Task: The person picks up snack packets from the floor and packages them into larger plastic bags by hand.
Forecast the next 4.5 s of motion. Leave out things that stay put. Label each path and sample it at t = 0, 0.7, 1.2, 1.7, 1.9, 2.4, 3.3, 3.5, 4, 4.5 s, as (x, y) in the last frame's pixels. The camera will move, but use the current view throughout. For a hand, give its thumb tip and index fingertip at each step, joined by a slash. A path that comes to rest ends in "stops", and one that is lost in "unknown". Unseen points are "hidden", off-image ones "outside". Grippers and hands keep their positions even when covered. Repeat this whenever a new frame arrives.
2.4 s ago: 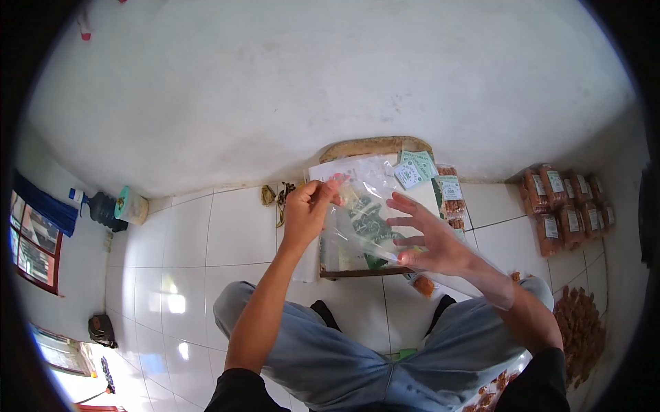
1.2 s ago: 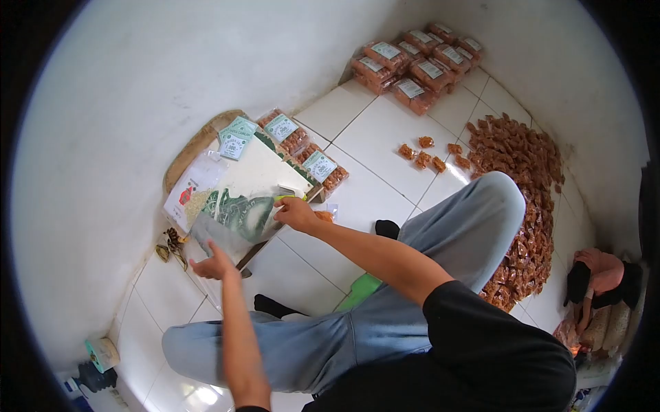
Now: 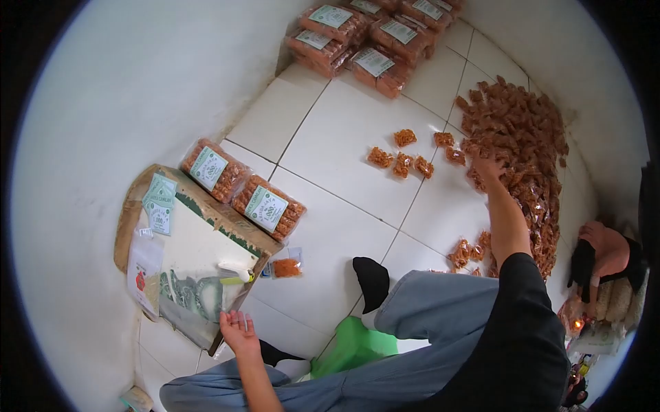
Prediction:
bunch of small orange snack packets: (392, 156) (392, 156) (353, 191) (332, 208) (332, 208) (326, 209) (344, 199) (340, 199) (333, 200) (347, 225)
small orange snack packet: hidden hidden (456, 165) (434, 165) (394, 170) (377, 172) stops
small orange snack packet: hidden (426, 135) (379, 177) (370, 194) stops
small orange snack packet: hidden hidden (466, 190) (403, 213) (393, 210) stops
small orange snack packet: (424, 167) (424, 167) (393, 206) (379, 234) stops
left hand: (218, 311)/(226, 311) (218, 311)/(226, 314) (219, 311)/(227, 313) (220, 311)/(228, 313) (221, 310)/(228, 311) (220, 312)/(229, 310) (223, 319)/(231, 310) (226, 321)/(233, 312) (228, 327)/(236, 317) (228, 326)/(235, 315)
right hand: (469, 149)/(490, 146) (410, 138)/(437, 128) (371, 184)/(384, 163) (438, 175)/(444, 164) (403, 193)/(412, 174) (324, 215)/(321, 189) (339, 197)/(347, 172) (327, 201)/(343, 178) (324, 218)/(328, 192) (336, 251)/(335, 224)

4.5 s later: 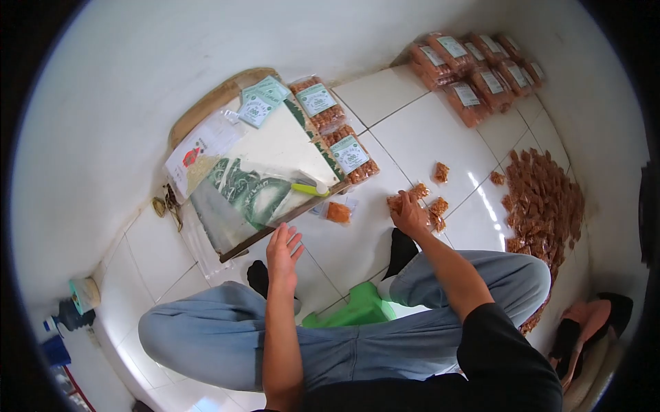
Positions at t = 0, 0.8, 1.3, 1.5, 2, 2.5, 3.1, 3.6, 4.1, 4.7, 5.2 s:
bunch of small orange snack packets: (398, 204) (383, 200) (385, 166) (352, 137) (277, 222) (253, 241) (271, 249) (279, 239) (273, 245) (267, 229) (261, 258)
left hand: (281, 226)/(283, 225) (274, 229)/(273, 233) (271, 228)/(271, 229) (280, 222)/(261, 227) (243, 258)/(245, 230) (221, 270)/(213, 244) (236, 294)/(203, 255) (226, 268)/(253, 234) (255, 277)/(241, 245) (218, 285)/(210, 246) (221, 263)/(229, 245)
right hand: (390, 214)/(399, 193) (373, 205)/(380, 185) (375, 174)/(375, 159) (336, 154)/(327, 129) (254, 275)/(214, 224) (235, 272)/(200, 239) (220, 275)/(220, 253) (243, 275)/(226, 228) (219, 275)/(226, 221) (243, 269)/(221, 227) (247, 278)/(221, 255)

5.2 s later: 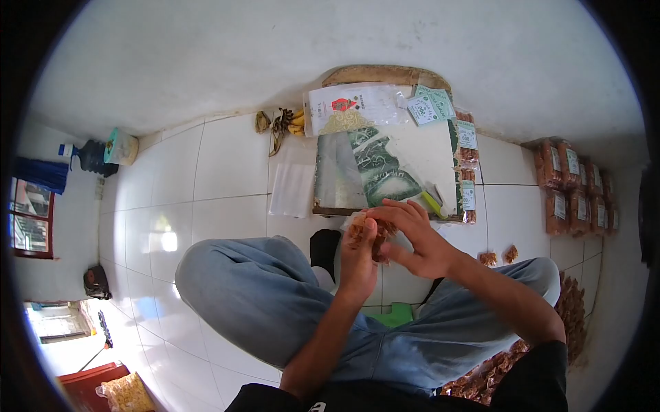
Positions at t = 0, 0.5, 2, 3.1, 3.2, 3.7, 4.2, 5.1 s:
bunch of small orange snack packets: (369, 235) (369, 239) (413, 245) (482, 233) (479, 232) (477, 223) (437, 235) (430, 227)
left hand: (366, 222)/(371, 210) (356, 218)/(361, 214) (395, 224)/(400, 217) (429, 245)/(424, 219) (426, 240)/(424, 220) (405, 212)/(401, 210) (414, 227)/(408, 221) (413, 210)/(407, 207)
right hand: (385, 250)/(374, 216) (379, 264)/(368, 215) (406, 267)/(420, 229) (475, 238)/(492, 230) (472, 238)/(490, 229) (471, 232)/(486, 220) (429, 254)/(449, 223) (426, 244)/(440, 213)

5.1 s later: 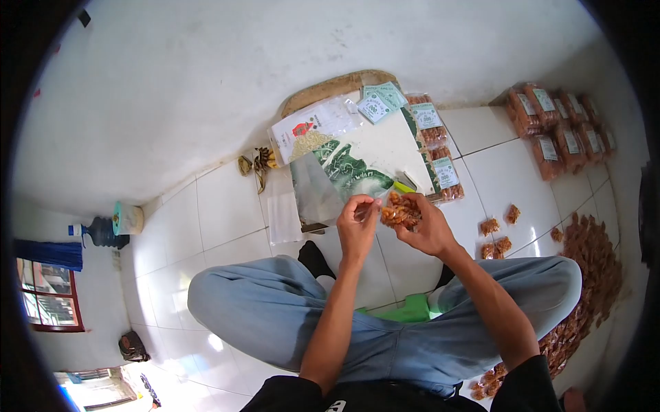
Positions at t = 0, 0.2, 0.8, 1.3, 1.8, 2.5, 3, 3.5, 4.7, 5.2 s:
large clear plastic bag: (356, 185) (356, 184) (359, 184) (362, 179) (350, 181) (381, 212) (381, 218) (385, 218) (371, 216) (372, 219)
bunch of small orange snack packets: (399, 211) (398, 209) (405, 201) (398, 197) (390, 195) (360, 196) (358, 192) (355, 195) (350, 201) (350, 204)
left hand: (378, 201)/(372, 200) (378, 200)/(373, 199) (387, 202)/(381, 199) (378, 208)/(375, 202) (388, 206)/(384, 203) (437, 259)/(436, 256) (350, 191)/(332, 196) (355, 193)/(338, 180) unknown
right hand: (400, 228)/(406, 196) (396, 224)/(407, 193) (394, 211)/(410, 188) (395, 196)/(396, 194) (385, 211)/(390, 184) (355, 211)/(363, 180) (358, 210)/(361, 178) (361, 215)/(358, 187) (364, 207)/(359, 200) (359, 213)/(360, 209)

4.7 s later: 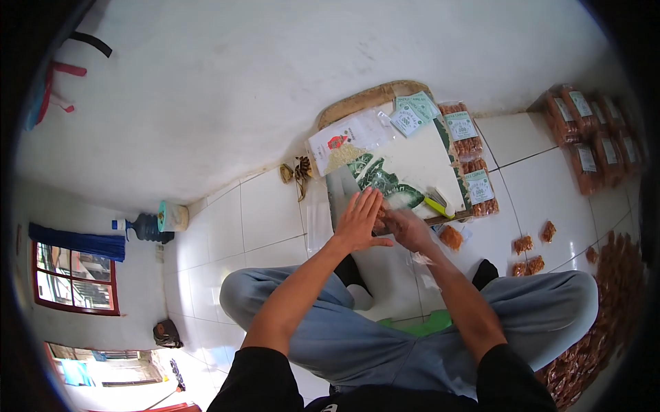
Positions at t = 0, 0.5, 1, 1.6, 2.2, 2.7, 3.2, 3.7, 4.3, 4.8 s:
bunch of small orange snack packets: (379, 216) (379, 219) (376, 216) (379, 215) (369, 214) (368, 213) (368, 216) stops
right hand: (393, 222)/(388, 215) (387, 228)/(388, 225) (382, 232)/(379, 229) (386, 218)/(388, 208) (384, 217)/(379, 202) (380, 228)/(378, 223) (379, 225)/(370, 216) (378, 229)/(375, 230) (385, 231)/(377, 220) (487, 278)/(483, 274)

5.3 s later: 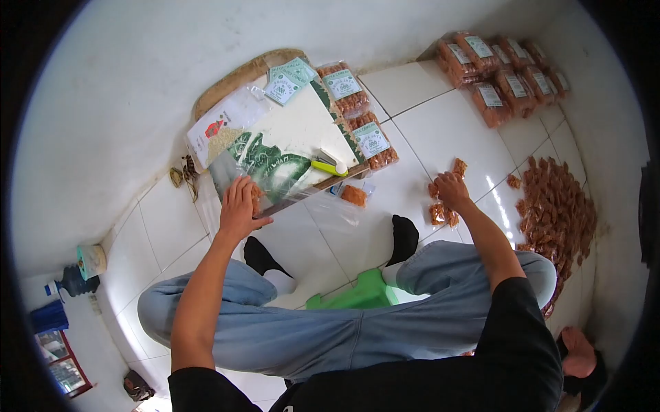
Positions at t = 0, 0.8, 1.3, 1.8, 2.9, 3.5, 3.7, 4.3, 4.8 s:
small orange snack packet: (436, 188) (447, 198) (453, 201) (456, 191) stops
small orange snack packet: (437, 213) (437, 213) (437, 213) (423, 213) (410, 204) (403, 201) (400, 204) (400, 198) (406, 198)
right hand: (441, 195)/(435, 178) (439, 195)/(451, 181) (447, 197)/(445, 202) (417, 195)/(421, 213) (414, 194)/(431, 196) (398, 205)/(413, 185) (396, 212)/(412, 190) (400, 203)/(404, 187) (405, 197)/(410, 187)

